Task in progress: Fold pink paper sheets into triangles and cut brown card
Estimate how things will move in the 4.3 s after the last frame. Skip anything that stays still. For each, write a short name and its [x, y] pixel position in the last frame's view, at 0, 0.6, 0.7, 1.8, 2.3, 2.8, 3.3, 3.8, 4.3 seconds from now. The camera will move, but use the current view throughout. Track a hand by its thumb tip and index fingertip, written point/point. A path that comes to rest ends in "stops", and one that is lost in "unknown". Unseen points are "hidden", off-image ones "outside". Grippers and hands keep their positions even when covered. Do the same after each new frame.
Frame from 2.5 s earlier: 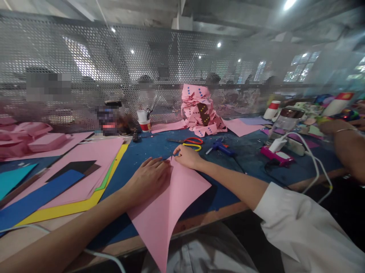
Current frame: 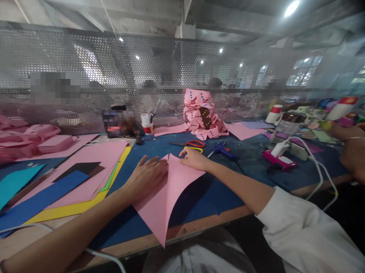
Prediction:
pink paper sheet: [168, 190] [168, 191] [168, 191] [166, 181] [164, 180] [164, 177] stops
left hand: [166, 174]/[170, 169] [165, 174]/[170, 168] [166, 174]/[170, 168] [164, 170]/[168, 165] [163, 170]/[167, 165] stops

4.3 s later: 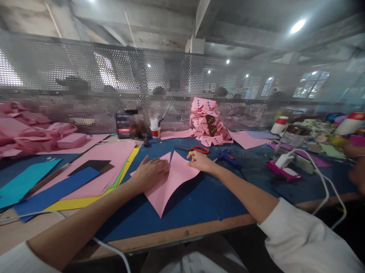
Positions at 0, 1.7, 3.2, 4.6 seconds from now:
pink paper sheet: [168, 178] [169, 175] [167, 173] [169, 169]
right hand: [188, 165]/[188, 159] [189, 165]/[188, 165] [189, 165]/[187, 167] [189, 161]/[188, 162]

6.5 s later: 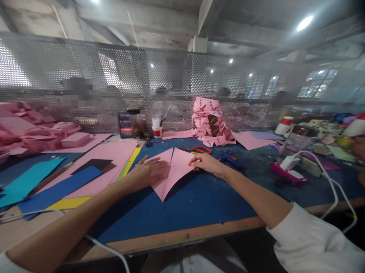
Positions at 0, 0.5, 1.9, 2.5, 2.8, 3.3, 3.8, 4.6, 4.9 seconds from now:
right hand: [191, 165]/[189, 165] [186, 166]/[184, 167] [188, 168]/[185, 169] [185, 168]/[184, 168] [187, 170]/[184, 170] [187, 168]/[184, 169] [186, 170]/[183, 170] [182, 172]/[180, 172] [184, 166]/[181, 167]

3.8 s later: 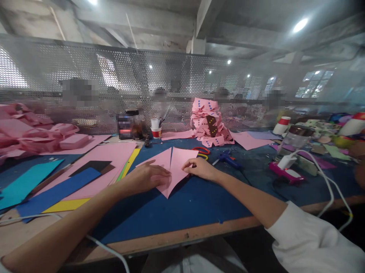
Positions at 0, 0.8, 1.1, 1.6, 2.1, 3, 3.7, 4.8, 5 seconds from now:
left hand: [166, 180]/[172, 177] [162, 170]/[164, 169] [162, 169]/[164, 170] [162, 174]/[171, 173] [162, 175]/[170, 174] [162, 177]/[170, 173] [162, 177]/[170, 174] [163, 180]/[170, 178] [162, 180]/[170, 178]

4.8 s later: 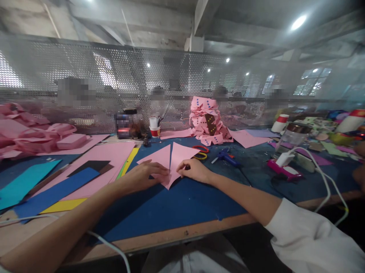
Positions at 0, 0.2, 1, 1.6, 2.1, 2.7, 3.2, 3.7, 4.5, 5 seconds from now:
left hand: [162, 179]/[169, 177] [162, 179]/[170, 177] [165, 180]/[172, 179] [166, 181]/[172, 179] [166, 182]/[173, 181] [165, 182]/[172, 181] [165, 182]/[172, 180] [166, 185]/[173, 185] stops

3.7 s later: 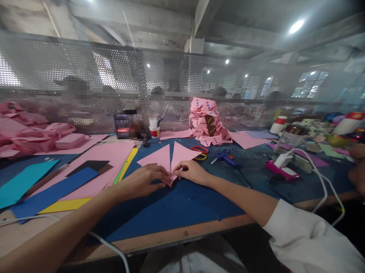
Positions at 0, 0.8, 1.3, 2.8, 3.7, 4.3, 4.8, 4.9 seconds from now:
left hand: [166, 185]/[172, 185] [166, 186]/[173, 185] [166, 187]/[173, 186] [164, 190]/[173, 187] stops

